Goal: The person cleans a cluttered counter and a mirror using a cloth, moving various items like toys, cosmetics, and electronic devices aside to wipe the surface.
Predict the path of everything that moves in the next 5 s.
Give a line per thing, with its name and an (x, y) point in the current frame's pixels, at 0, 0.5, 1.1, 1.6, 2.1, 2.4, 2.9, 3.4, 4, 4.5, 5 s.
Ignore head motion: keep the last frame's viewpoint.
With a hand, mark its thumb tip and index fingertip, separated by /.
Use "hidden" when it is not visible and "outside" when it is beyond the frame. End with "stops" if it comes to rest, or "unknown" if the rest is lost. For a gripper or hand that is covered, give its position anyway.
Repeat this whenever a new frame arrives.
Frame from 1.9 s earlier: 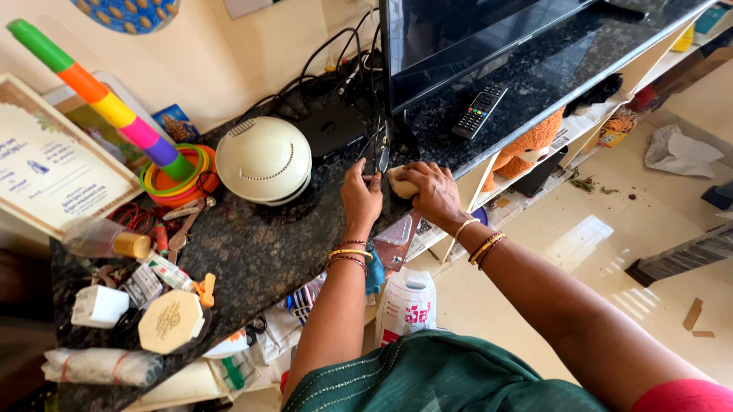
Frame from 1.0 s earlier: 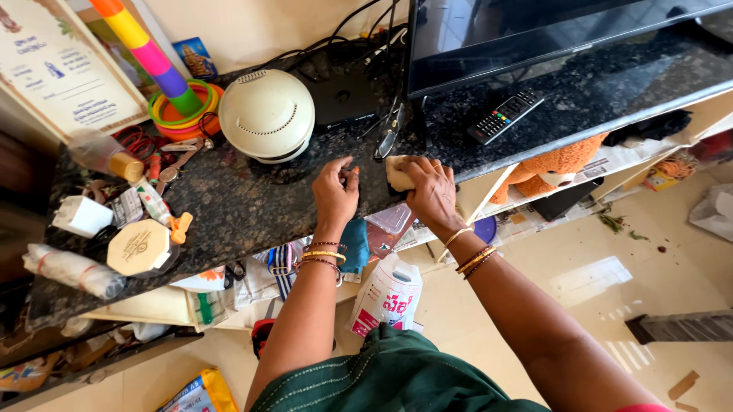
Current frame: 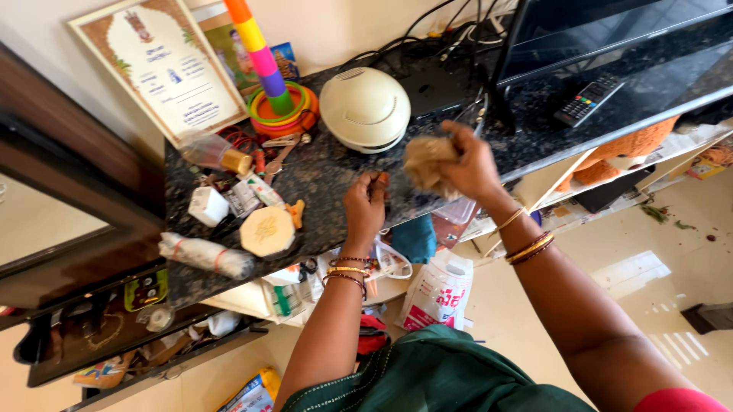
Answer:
beige cleaning cloth: (428, 164) (356, 186) (358, 193) (394, 173) stops
octagonal box with cream lid: (267, 231) (267, 231) (279, 223) (305, 181) (324, 151) (316, 142) stops
white ointment tube: (265, 192) (265, 192) (265, 192) (265, 192) (265, 192) (255, 184) (282, 178) (277, 167) (303, 173) stops
orange plastic clip: (295, 213) (295, 213) (295, 213) (295, 213) (295, 213) (295, 213) (295, 213) (295, 213) (295, 213) (308, 206) (331, 189)
left hand: (383, 176)/(385, 178) (346, 203)/(345, 213) (311, 244)/(264, 202) (330, 199)/(289, 155) (352, 170)/(312, 126) (315, 190)/(286, 171) (311, 188)/(303, 187) (293, 182)/(287, 176) (308, 181)/(300, 161) (328, 214)/(306, 197) (330, 195)/(329, 173)
right hand: (432, 167)/(442, 125) (353, 205)/(343, 175) (364, 208)/(350, 183) (399, 188)/(390, 161) stops

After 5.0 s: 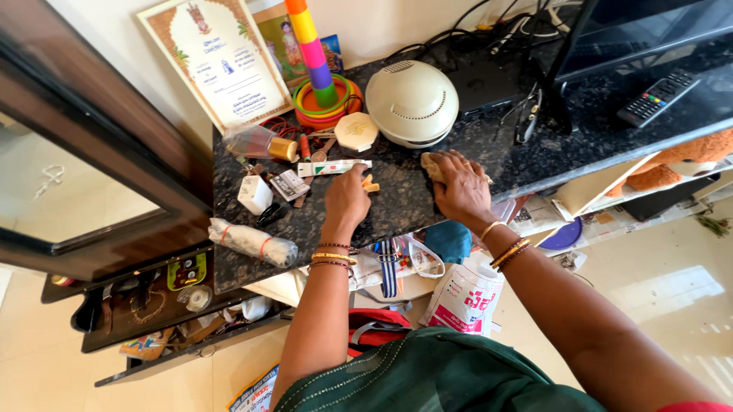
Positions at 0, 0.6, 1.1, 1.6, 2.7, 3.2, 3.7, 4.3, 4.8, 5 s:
beige cleaning cloth: (434, 167) (434, 167) (431, 171) (412, 183) (421, 188) (422, 193) (404, 192) (436, 190) (383, 178) (363, 174)
octagonal box with cream lid: (356, 132) (356, 132) (356, 132) (356, 132) (364, 140) (438, 146) (478, 151) stops
white ointment tube: (334, 168) (366, 170) (404, 154) (481, 145) (473, 131) stops
orange plastic clip: (370, 183) (370, 181) (405, 166) (486, 156) (498, 149) stops
left hand: (365, 189)/(365, 166) (376, 190)/(356, 173) (407, 173)/(393, 160) (480, 156)/(474, 145) (379, 154)/(340, 127) (451, 169)/(418, 130) (481, 177)/(463, 135) (387, 169)/(370, 153) (356, 202)/(344, 202) (366, 208)/(351, 205)
right hand: (437, 183)/(434, 154) (438, 184)/(433, 155) (435, 187)/(430, 158) (415, 219)/(413, 179) (426, 212)/(411, 179) (419, 210)/(417, 191) (412, 227)/(409, 199) (380, 209)/(392, 172) (350, 173)/(355, 151) (348, 139)/(357, 121)

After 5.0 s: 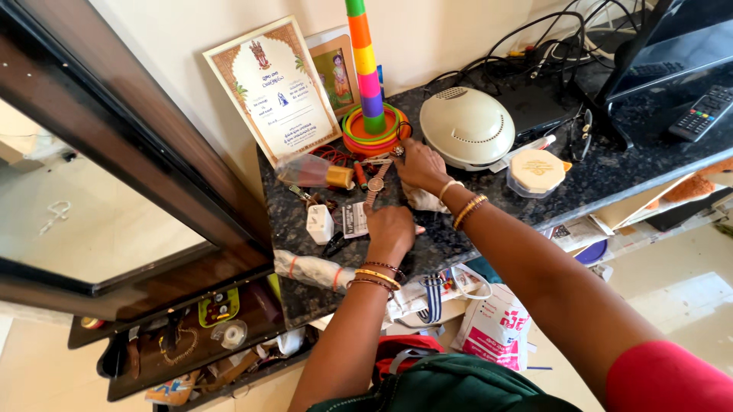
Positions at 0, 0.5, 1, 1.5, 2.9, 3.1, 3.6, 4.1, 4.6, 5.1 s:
beige cleaning cloth: (425, 199) (425, 199) (425, 199) (416, 209) (391, 136) (394, 141) (402, 154) (410, 167) (410, 167) (408, 187)
small dark-strapped watch: (397, 150) (400, 147) (447, 160) (498, 173) stops
beige clothespin: (378, 159) (378, 159) (378, 159) (378, 159) (378, 159) (378, 159) (378, 159) (385, 157) (390, 161) (396, 157)
left hand: (420, 229)/(403, 227) (419, 230)/(405, 225) (417, 229)/(402, 222) (421, 237)/(405, 221) (421, 228)/(395, 215) (420, 226)/(392, 215) (419, 226)/(392, 215) (387, 176)/(377, 176) (379, 155)/(377, 156) (384, 154)/(382, 150)
right hand: (395, 162)/(401, 144) (395, 155)/(402, 152) (478, 173)/(479, 158) (416, 215)/(412, 205) (398, 154)/(391, 144) (395, 156)/(393, 151) (410, 170)/(411, 164) (411, 187)/(409, 166) (412, 186)/(409, 168) (404, 203)/(415, 188)

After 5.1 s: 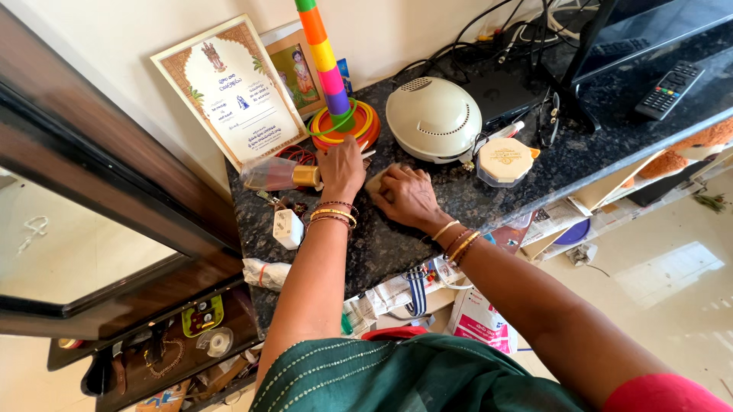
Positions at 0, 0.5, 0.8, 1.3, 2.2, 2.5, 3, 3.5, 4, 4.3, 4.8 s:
beige cleaning cloth: (378, 187) (382, 189) (385, 193) (380, 204) (333, 176) (320, 169) (338, 178) stops
beige clothespin: (366, 156) (459, 167) (465, 180) stops
rose-gold wristwatch: (345, 190) (345, 190) (345, 190) (345, 190) (345, 190) (345, 190) (319, 194) (224, 178) stops
small printed paper packet: (321, 221) (321, 221) (321, 221) (321, 221) (321, 221) (321, 221) (321, 221) (332, 224) (327, 185) (323, 179) (316, 188)
left hand: (354, 153)/(351, 149) (445, 174)/(440, 168) (459, 167)/(454, 156) (377, 165)/(368, 151) (295, 185)/(285, 175) (300, 189)/(290, 178) (304, 192)/(292, 177) (304, 197)/(295, 183) (325, 196)/(318, 171) (323, 183)/(311, 169) (303, 171)/(303, 163)
right hand: (376, 203)/(386, 187) (387, 211)/(394, 191) (385, 217)/(389, 201) (388, 187)/(394, 181) (371, 175)/(368, 151) (388, 152)/(388, 145) (366, 183)/(361, 177) (335, 218)/(330, 200) (342, 167)/(341, 160) (346, 171)/(343, 159) (368, 192)/(360, 195)

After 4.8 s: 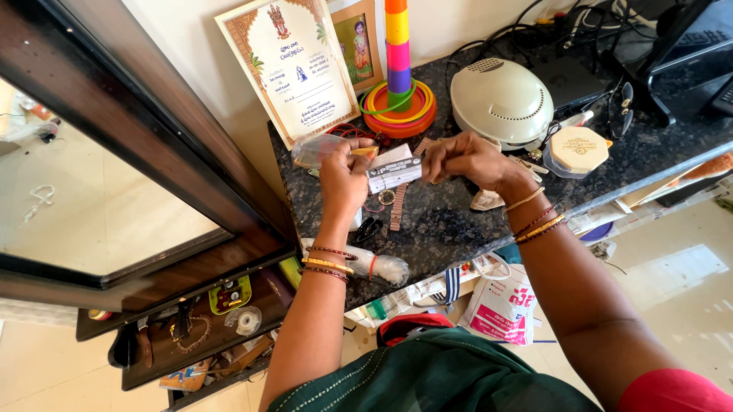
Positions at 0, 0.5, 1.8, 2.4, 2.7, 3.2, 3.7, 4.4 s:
left hand: (372, 151)/(371, 142) (422, 213)/(422, 193) (374, 188)/(362, 171) (379, 190)/(366, 173) (376, 191)/(363, 174) (382, 183)/(368, 169) (375, 187)/(363, 171) (340, 162)/(333, 151)
right hand: (442, 177)/(435, 180) (415, 176)/(404, 173) (434, 138)/(424, 132) (400, 155)/(384, 132) (401, 148)/(394, 141) (453, 173)/(454, 172) (405, 165)/(386, 142) (367, 171)/(364, 147)

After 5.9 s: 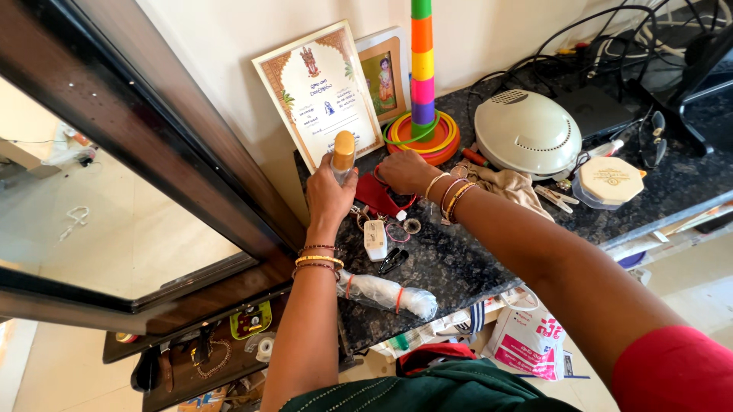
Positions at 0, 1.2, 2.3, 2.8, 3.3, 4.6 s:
clear bottle with gold cap: (341, 162) (369, 144) (377, 133) stops
bunch of red bangles: (381, 174) (434, 181) hidden (439, 166) (467, 70) outside
left hand: (355, 170)/(339, 154) (379, 148)/(360, 127) (382, 143)/(369, 130) (380, 154)/(353, 138) (389, 151)/(358, 121) (390, 183)/(363, 149)
right hand: (395, 180)/(396, 179) (431, 175)/(422, 164) (434, 153)/(435, 157) (418, 153)/(423, 147) (467, 68)/(466, 42) outside

